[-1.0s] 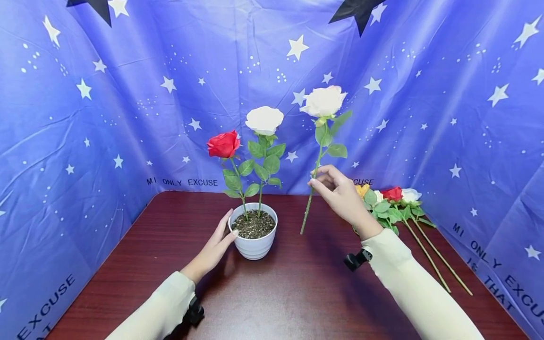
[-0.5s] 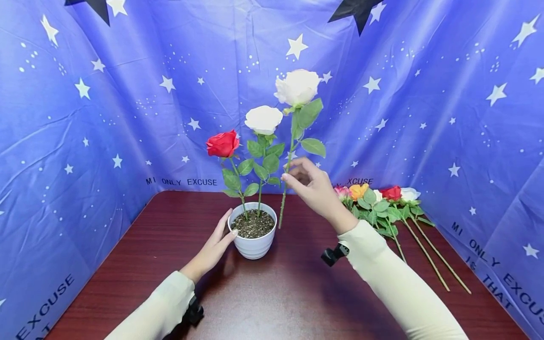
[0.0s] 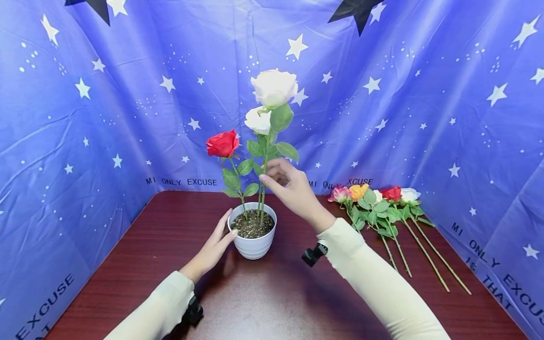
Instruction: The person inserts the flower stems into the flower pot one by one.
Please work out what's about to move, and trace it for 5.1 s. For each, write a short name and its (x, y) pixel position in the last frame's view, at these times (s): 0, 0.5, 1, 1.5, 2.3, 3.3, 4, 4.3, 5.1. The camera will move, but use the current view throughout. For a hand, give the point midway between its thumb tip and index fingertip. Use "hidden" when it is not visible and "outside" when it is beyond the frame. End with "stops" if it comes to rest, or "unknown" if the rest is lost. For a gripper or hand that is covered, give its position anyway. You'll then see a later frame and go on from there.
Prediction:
white rose with stem: (269, 134) (250, 139) (238, 147) (236, 150) (230, 156) (233, 160) stops
right hand: (265, 174) (247, 176) (239, 180) (238, 182) (234, 193) (235, 198) stops

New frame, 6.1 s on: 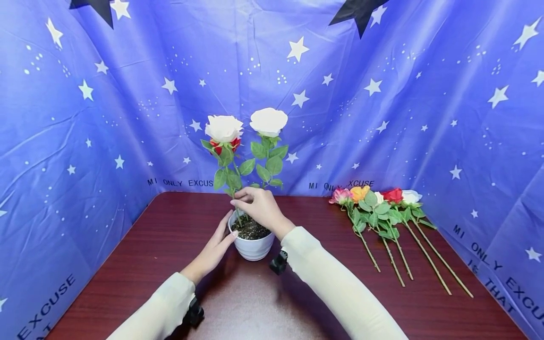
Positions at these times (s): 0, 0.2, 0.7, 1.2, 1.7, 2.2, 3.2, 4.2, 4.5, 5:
pink rose with stem: (354, 222) (354, 222) (354, 222) (354, 222) (354, 222) (354, 222) (354, 222) (353, 222) (353, 220) (352, 210)
right hand: (235, 200) (236, 201) (243, 203) (259, 205) (288, 210) (323, 211) (360, 228) (362, 234) (363, 231) (359, 222)

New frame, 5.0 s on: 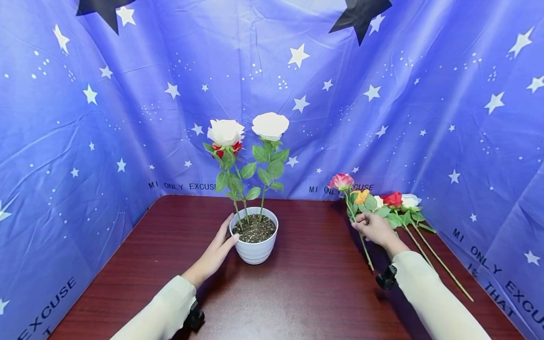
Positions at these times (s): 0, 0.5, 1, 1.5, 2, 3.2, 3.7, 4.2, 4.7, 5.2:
pink rose with stem: (352, 212) (346, 197) (333, 183) (328, 174) (308, 164) (266, 169) (258, 174) (252, 176) (248, 180) (252, 181)
right hand: (359, 225) (351, 212) (337, 204) (321, 201) (302, 193) (263, 193) (255, 196) (252, 197) (250, 202) (252, 205)

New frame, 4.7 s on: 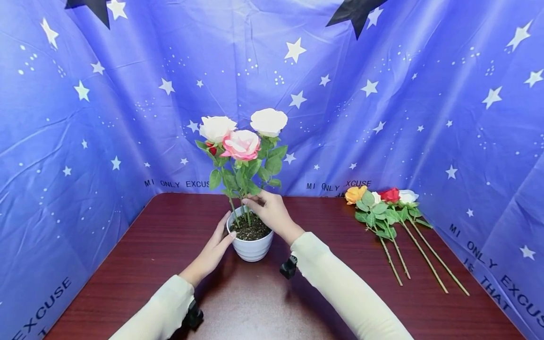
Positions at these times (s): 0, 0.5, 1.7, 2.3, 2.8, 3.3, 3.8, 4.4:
right hand: (247, 200) (249, 203) (250, 207) (249, 205) (249, 205) (251, 206) (258, 209) (280, 209)

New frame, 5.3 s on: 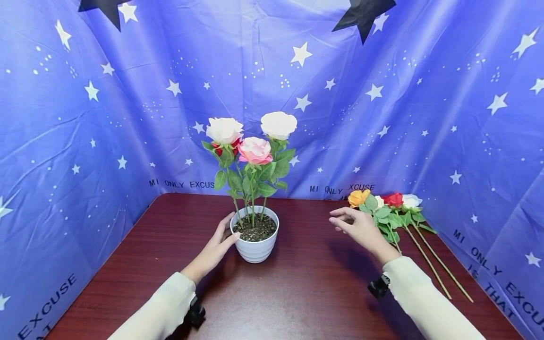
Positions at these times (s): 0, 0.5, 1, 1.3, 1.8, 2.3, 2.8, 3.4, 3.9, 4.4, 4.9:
yellow rose with stem: (376, 223) (376, 223) (376, 223) (376, 223) (377, 233) (369, 230) (368, 227) (374, 212) (383, 186) (374, 174) (354, 165)
right hand: (335, 218) (372, 223) (386, 235) (391, 244) (390, 250) (382, 246) (380, 242) (385, 230) (385, 217) (371, 205) (352, 199)

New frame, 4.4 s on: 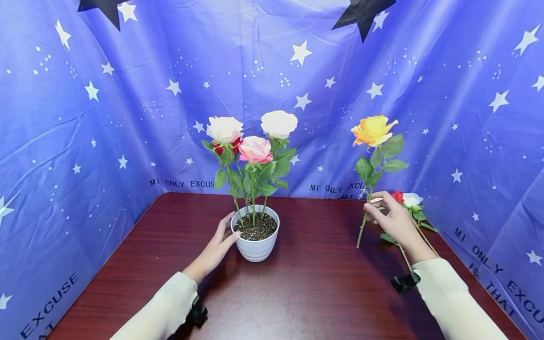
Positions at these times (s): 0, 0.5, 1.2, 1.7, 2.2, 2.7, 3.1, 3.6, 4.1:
yellow rose with stem: (373, 172) (353, 164) (323, 152) (296, 149) (265, 154) (246, 163) stops
right hand: (371, 203) (352, 198) (320, 194) (296, 191) (269, 194) (253, 198) stops

